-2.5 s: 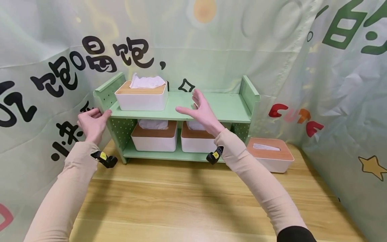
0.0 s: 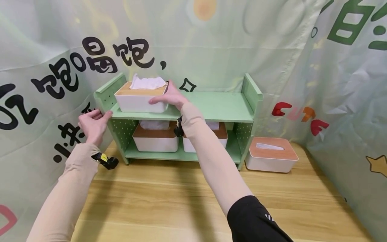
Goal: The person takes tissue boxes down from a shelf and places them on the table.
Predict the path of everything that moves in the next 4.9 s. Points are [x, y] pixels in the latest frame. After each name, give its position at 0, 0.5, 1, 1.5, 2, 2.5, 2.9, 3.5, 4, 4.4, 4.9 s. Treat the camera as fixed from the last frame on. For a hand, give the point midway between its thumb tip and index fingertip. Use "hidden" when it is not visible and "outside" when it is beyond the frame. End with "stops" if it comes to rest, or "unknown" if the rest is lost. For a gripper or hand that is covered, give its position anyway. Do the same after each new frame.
white tissue box with wooden lid: [141, 96] [144, 98] [149, 102] [151, 103] [151, 103] [152, 104] [154, 105] [157, 106] [159, 105] [163, 107] [169, 110]
right hand: [160, 91] [161, 93] [167, 95] [169, 93] [173, 92] [173, 94] [176, 94] [179, 92] [183, 93] [188, 95] [195, 98]

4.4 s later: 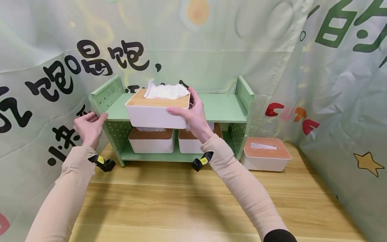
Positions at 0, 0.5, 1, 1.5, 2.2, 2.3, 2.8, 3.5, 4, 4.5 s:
white tissue box with wooden lid: [158, 108] [164, 112] [169, 116] [176, 121] [187, 132] [189, 134] [196, 142] [204, 157] [209, 165] [215, 172]
right hand: [183, 96] [190, 99] [196, 103] [202, 110] [211, 123] [212, 125] [218, 133] [223, 149] [229, 158] [234, 164]

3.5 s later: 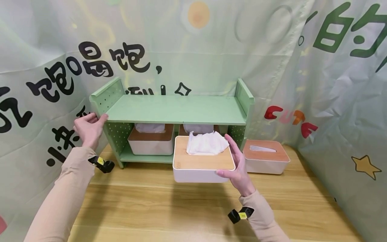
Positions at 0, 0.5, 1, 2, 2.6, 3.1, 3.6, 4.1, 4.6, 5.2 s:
white tissue box with wooden lid: [204, 159] [209, 167] [214, 174] [224, 180] [228, 184] [225, 186] [237, 190] [253, 191] [256, 192] [256, 193]
right hand: [223, 151] [228, 159] [234, 166] [243, 173] [246, 177] [244, 180] [254, 183] [271, 185] [274, 189] [273, 184]

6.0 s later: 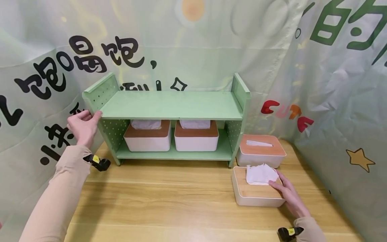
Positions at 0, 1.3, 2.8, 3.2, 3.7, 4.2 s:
white tissue box with wooden lid: [259, 186] [269, 185] stops
right hand: [277, 175] [287, 174] [287, 174] [286, 174] [286, 174] [290, 173]

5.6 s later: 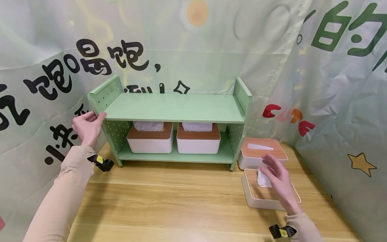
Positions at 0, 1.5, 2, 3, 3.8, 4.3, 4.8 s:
right hand: [266, 161] [229, 155] [224, 149] [219, 138] [216, 134] stops

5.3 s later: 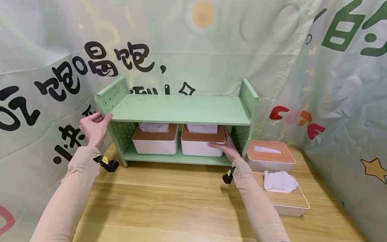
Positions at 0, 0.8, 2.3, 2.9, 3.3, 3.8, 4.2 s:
right hand: [221, 134] [221, 136] [221, 135] [222, 136] [222, 138] [224, 140] [223, 142]

